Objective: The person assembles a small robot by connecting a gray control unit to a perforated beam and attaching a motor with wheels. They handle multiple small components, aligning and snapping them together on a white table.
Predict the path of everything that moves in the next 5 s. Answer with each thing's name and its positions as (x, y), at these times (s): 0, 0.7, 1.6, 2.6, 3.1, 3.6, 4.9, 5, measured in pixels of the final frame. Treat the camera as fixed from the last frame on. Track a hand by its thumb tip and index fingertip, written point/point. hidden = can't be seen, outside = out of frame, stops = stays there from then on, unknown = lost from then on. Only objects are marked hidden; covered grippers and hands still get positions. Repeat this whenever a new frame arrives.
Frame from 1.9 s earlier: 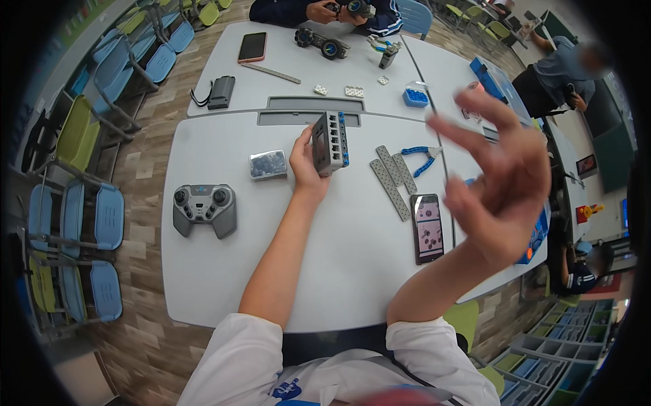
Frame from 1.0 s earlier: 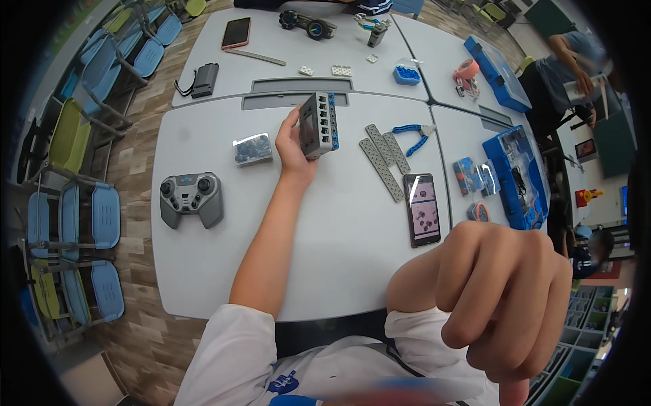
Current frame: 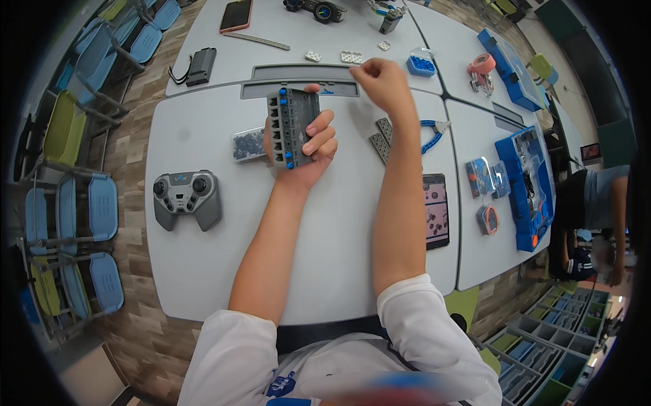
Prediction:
gray robot control unit: (293, 127) (293, 128) (301, 120) (359, 171) (363, 143) (353, 154) (341, 120) (341, 120)
small blue connector pin: hidden hidden hidden hidden (322, 84) (319, 85) (347, 81) (347, 81)
left hand: (276, 106)/(315, 87) (289, 103)/(317, 87) (258, 111)/(328, 94) (319, 126)/(396, 161) (315, 105)/(391, 112) (318, 109)/(384, 124) (307, 99)/(327, 87) (307, 99)/(328, 87)
right hand: (352, 70)/(359, 75) (335, 86)/(336, 85) (336, 96)/(333, 88) (319, 85)/(334, 91) (325, 88)/(340, 87) (326, 91)/(342, 92) (350, 82)/(353, 76) (350, 82)/(353, 77)

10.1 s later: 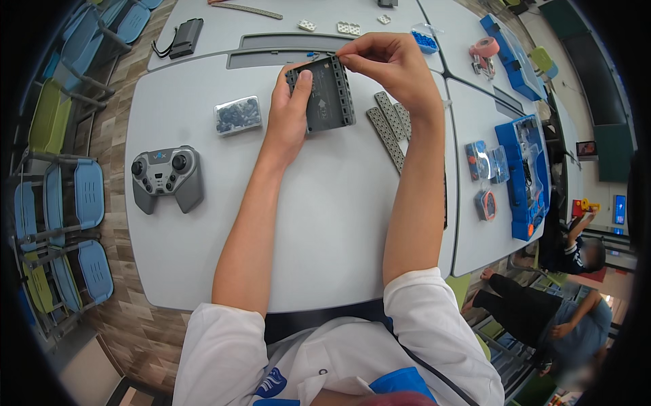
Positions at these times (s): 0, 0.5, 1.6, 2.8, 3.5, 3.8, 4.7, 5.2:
gray robot control unit: (324, 94) (324, 96) (324, 89) (319, 85) (299, 83) (303, 82) (312, 82) (312, 82)
small blue connector pin: (337, 56) (336, 57) (331, 49) (320, 43) (281, 40) (288, 40) (304, 40) (303, 40)
small blue connector pin: (311, 54) (311, 54) (311, 54) hidden hidden hidden (303, 45) (300, 44)
left hand: (305, 69)/(316, 66) (305, 69)/(316, 67) (298, 67)/(312, 63) (288, 65)/(303, 57) (269, 69)/(294, 63) (271, 67)/(294, 60) (278, 67)/(295, 59) (278, 67)/(293, 60)
right hand: (345, 59)/(342, 52) (346, 60)/(342, 55) (350, 63)/(336, 49) (380, 51)/(360, 39) (307, 54)/(317, 52) (313, 45)/(320, 46) (308, 41)/(308, 38) (309, 45)/(310, 41)

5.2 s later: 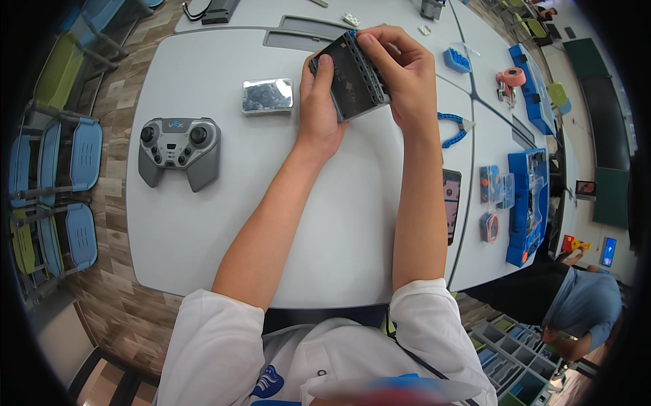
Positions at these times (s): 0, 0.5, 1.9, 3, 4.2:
gray robot control unit: (352, 77) (347, 83) (365, 85) (364, 80) (353, 75)
small blue connector pin: (352, 33) (346, 41) (377, 50) (376, 45) (367, 38)
small blue connector pin: (357, 38) (352, 44) (378, 57) (378, 52) (368, 44)
left hand: (322, 55)/(336, 51) (319, 60)/(332, 55) (346, 59)/(354, 57) (347, 57)/(354, 55) (342, 49)/(344, 43)
right hand: (363, 40)/(362, 36) (360, 45)/(355, 44) (449, 56)/(453, 56) (472, 53)/(470, 57) (387, 97)/(388, 91)

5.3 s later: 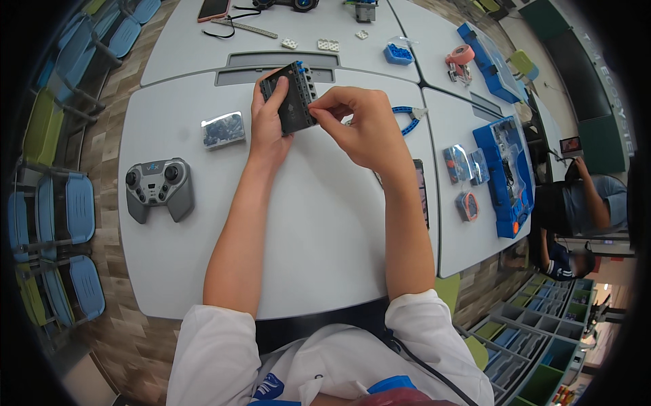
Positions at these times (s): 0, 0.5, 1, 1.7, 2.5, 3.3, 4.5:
gray robot control unit: (292, 98) (270, 96) (285, 95) (285, 97) (287, 96) (290, 95) (295, 96)
small blue connector pin: (299, 64) (256, 64) (277, 60) (277, 63) (279, 63) hidden (300, 60)
small blue connector pin: (301, 70) (259, 68) (281, 66) (281, 69) (283, 69) hidden (303, 67)
small blue connector pin: (310, 109) (304, 101) (298, 95) (301, 97) (305, 97) hidden (316, 107)
small blue connector pin: hidden hidden hidden hidden hidden (317, 104) (322, 117)
left hand: (281, 77)/(282, 71) (251, 81)/(261, 77) (265, 77)/(268, 75) (266, 79)/(271, 75) (268, 78)/(274, 74) (273, 79)/(275, 72) (283, 75)/(285, 68)
right hand: (319, 113)/(318, 107) (284, 118)/(293, 95) (405, 55)/(407, 53) (400, 58)/(402, 56) (407, 53)/(411, 55) (320, 110)/(320, 106) (330, 120)/(331, 118)

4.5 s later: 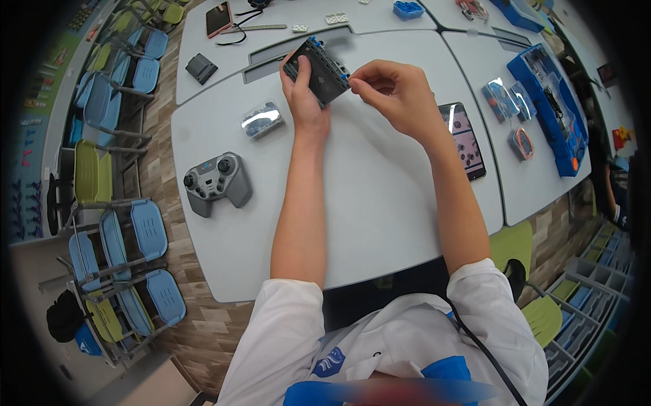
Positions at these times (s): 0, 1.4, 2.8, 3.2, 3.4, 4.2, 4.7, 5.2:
small white perforated connector: (332, 19) (332, 19) (339, 44) (341, 40) (343, 40) stops
small blue connector pin: (311, 40) (290, 46) hidden hidden hidden hidden hidden hidden
small blue connector pin: (316, 45) (296, 48) hidden hidden hidden hidden hidden hidden
small blue connector pin: (343, 76) (327, 64) hidden hidden hidden hidden hidden hidden
small blue connector pin: (348, 82) (334, 69) hidden hidden hidden hidden hidden hidden
left hand: (300, 56)/(302, 50) (286, 63)/(289, 60) (314, 59)/(293, 54) (317, 58)/(296, 53) (319, 57)/(298, 53) stops
right hand: (355, 82)/(357, 81) (338, 19)/(340, 9) (336, 53)/(339, 44) (336, 51)/(340, 43) stops

